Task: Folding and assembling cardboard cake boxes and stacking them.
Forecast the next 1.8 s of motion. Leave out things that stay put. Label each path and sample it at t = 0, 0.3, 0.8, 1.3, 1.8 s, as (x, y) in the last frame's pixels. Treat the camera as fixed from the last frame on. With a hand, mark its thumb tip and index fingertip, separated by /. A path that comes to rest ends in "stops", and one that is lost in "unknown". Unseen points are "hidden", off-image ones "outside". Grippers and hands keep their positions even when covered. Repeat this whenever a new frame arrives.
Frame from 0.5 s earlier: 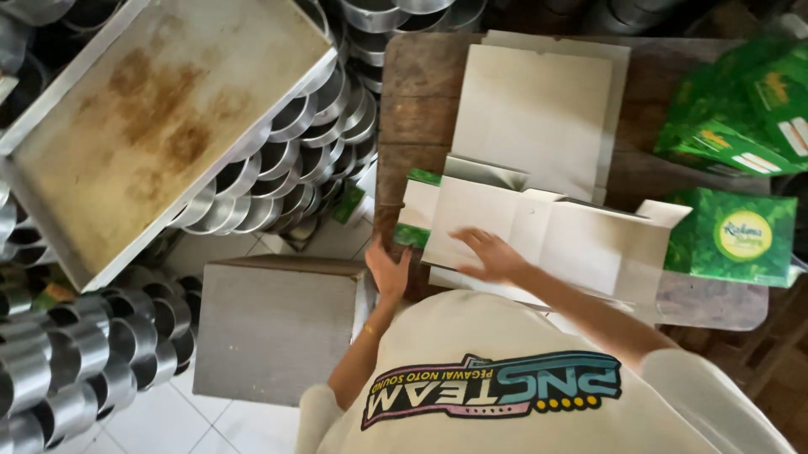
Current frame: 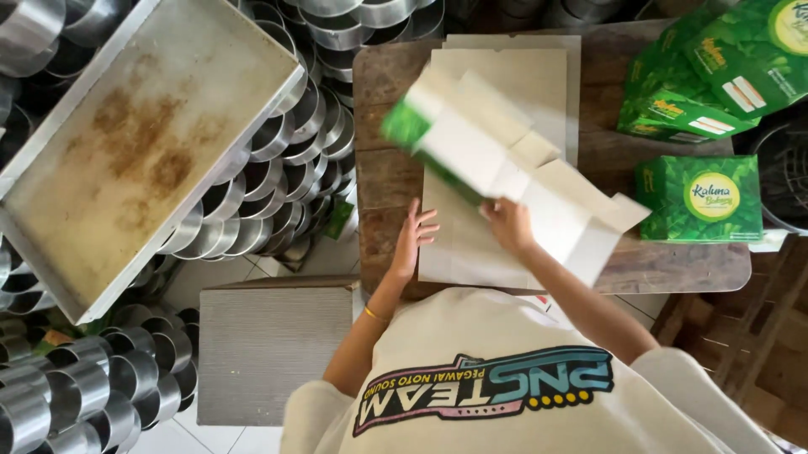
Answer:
unfolded white and green cardboard cake box: (511, 177) (511, 155) (519, 149) (499, 148) (496, 150)
left hand: (409, 217)/(416, 200) (445, 210)/(457, 213) (481, 260)/(485, 254) (432, 238)/(436, 239) (432, 240)/(435, 243)
right hand: (485, 207)/(489, 211) (513, 145)/(501, 127) (546, 303)/(546, 282) (556, 302)/(565, 298) (565, 300)/(568, 310)

